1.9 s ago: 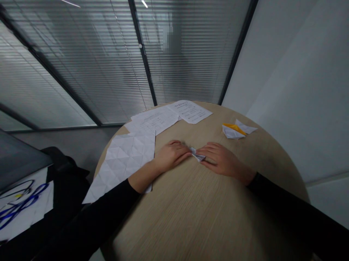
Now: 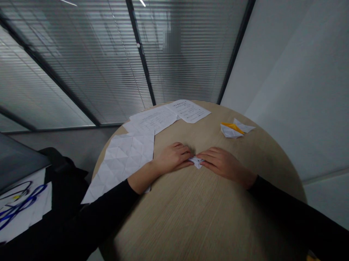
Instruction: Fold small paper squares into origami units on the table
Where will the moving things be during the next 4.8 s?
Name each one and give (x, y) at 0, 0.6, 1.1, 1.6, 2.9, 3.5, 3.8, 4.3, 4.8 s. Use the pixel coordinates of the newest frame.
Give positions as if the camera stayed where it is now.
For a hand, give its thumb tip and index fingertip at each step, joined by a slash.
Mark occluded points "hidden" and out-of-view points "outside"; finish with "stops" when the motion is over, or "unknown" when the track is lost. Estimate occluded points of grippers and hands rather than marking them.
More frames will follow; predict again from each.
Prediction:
white origami paper boat: (196, 162) (197, 157) (193, 152) (192, 151) (193, 152) (191, 155) (192, 154) (191, 157) (194, 151)
left hand: (194, 164)/(194, 159) (192, 158)/(189, 160) (189, 153)/(185, 157) (191, 153)/(190, 153) (193, 154)/(187, 150) (193, 153)/(191, 154) (192, 151)/(191, 153) (193, 152)/(193, 155) (187, 144)/(188, 147)
right hand: (201, 163)/(193, 160) (199, 160)/(197, 158) (196, 155)/(190, 146) (195, 158)/(188, 150) (199, 153)/(192, 151) (194, 152)/(194, 153) (195, 150)/(196, 152) (193, 152)/(195, 154) (201, 144)/(202, 146)

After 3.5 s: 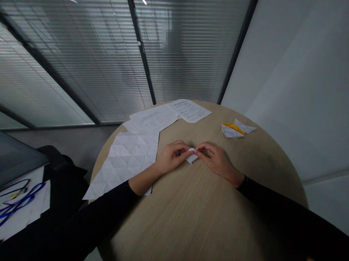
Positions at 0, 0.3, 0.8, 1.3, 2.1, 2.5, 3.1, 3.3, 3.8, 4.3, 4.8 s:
white origami paper boat: (192, 155) (193, 154) (192, 157) (194, 151) (198, 146) (195, 150) (214, 137) (223, 134) stops
creased white paper sheet: (128, 159) (128, 159) (128, 159) (128, 159) (128, 159) (128, 159) (128, 159) (128, 159) (128, 159) (131, 158) (160, 167)
left hand: (193, 153)/(192, 154) (193, 151)/(192, 152) (193, 152)/(194, 155) (188, 143)/(189, 147) (185, 143)/(182, 145) (192, 152)/(189, 154) (192, 156)/(190, 147) (192, 158)/(191, 149) (191, 158)/(191, 147) (168, 160)/(166, 146) (184, 194)/(187, 163)
right hand: (195, 152)/(195, 152) (196, 150)/(197, 152) (194, 151)/(196, 154) (202, 144)/(203, 146) (197, 147)/(198, 145) (196, 151)/(198, 150) (217, 138)/(218, 137) (225, 140)/(232, 131) (208, 168)/(200, 150) (208, 168)/(201, 150) (209, 164)/(203, 147)

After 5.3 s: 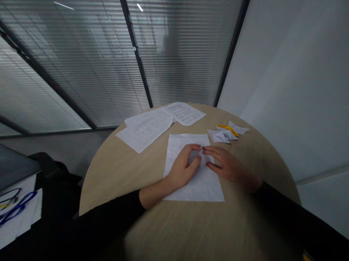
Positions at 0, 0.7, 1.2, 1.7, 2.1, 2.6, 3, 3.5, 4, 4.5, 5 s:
creased white paper sheet: (193, 165) (189, 163) (191, 160) (193, 154) (191, 152) (189, 153) (189, 149) (190, 148) (191, 158) stops
left hand: (199, 157)/(202, 150) (170, 187)/(180, 165) (171, 193)/(184, 163) (175, 157)/(174, 160) (177, 161)/(183, 146) (181, 171)/(185, 154) (178, 164)/(185, 159) (173, 145)/(172, 151) (175, 153)/(172, 140) (183, 174)/(193, 157) (181, 167)/(184, 153)
right hand: (208, 162)/(200, 151) (216, 203)/(202, 161) (214, 167)/(204, 164) (210, 156)/(210, 153) (205, 161)/(201, 144) (198, 167)/(193, 151) (198, 164)/(195, 155) (205, 146)/(205, 147) (203, 151)/(203, 139) (199, 163)/(191, 148) (201, 157)/(200, 143)

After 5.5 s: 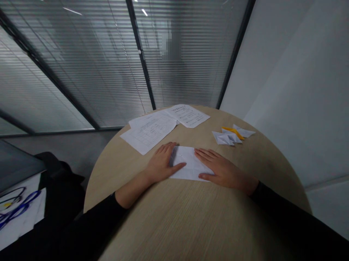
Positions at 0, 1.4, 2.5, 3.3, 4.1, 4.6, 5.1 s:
creased white paper sheet: (190, 163) (192, 167) (196, 159) (193, 163) stops
left hand: (185, 165)/(180, 145) (183, 177)/(189, 171) (179, 159)/(184, 158) (183, 164)/(183, 149) (173, 162)/(175, 163) (177, 162)/(180, 148) (178, 162)/(181, 147)
right hand: (199, 176)/(192, 155) (204, 179)/(197, 168) (214, 160)/(206, 159) (207, 162)/(202, 149) (218, 164)/(208, 160) (211, 160)/(204, 149) (210, 163)/(201, 150)

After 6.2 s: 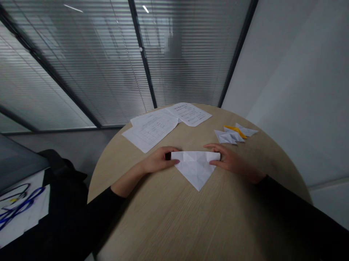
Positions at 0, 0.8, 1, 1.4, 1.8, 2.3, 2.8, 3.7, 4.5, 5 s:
creased white paper sheet: (197, 167) (198, 169) (198, 169) (200, 162) (197, 154) (196, 157) (193, 153) (189, 150) (194, 146) (195, 155)
left hand: (180, 162)/(181, 158) (183, 172)/(184, 165) (184, 171)/(185, 166) (183, 165)/(184, 165) (180, 154)/(178, 156) (183, 167)/(183, 163) (180, 160)/(179, 161) (182, 152)/(184, 148) (185, 153)/(183, 144) (184, 160)/(188, 154)
right hand: (211, 161)/(204, 149) (215, 174)/(209, 166) (214, 174)/(208, 165) (211, 168)/(206, 164) (215, 155)/(212, 155) (215, 160)/(209, 160) (217, 166)/(201, 161) (198, 156)/(193, 148) (207, 145)/(204, 144) (210, 158)/(206, 157)

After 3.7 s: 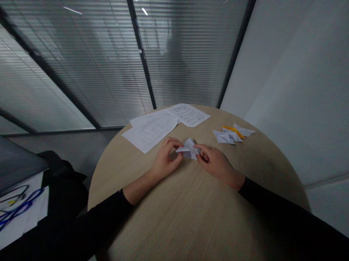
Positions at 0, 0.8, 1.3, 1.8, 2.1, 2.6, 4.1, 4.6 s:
creased white paper sheet: (189, 150) (193, 147) (194, 155) (195, 156) (195, 163) (193, 165) (196, 161) (196, 159)
left hand: (181, 153)/(183, 148) (185, 154)/(182, 144) (184, 160)/(187, 154) (184, 159)/(185, 158) (183, 156)/(183, 159) (184, 160)/(191, 158) (185, 159)/(182, 159) (183, 155)/(186, 154)
right hand: (197, 156)/(192, 148) (206, 145)/(203, 145) (209, 157)/(205, 157) (204, 162)/(202, 158) (204, 157)/(207, 161) (196, 174)/(187, 157) (204, 156)/(205, 154) (205, 155)/(203, 155)

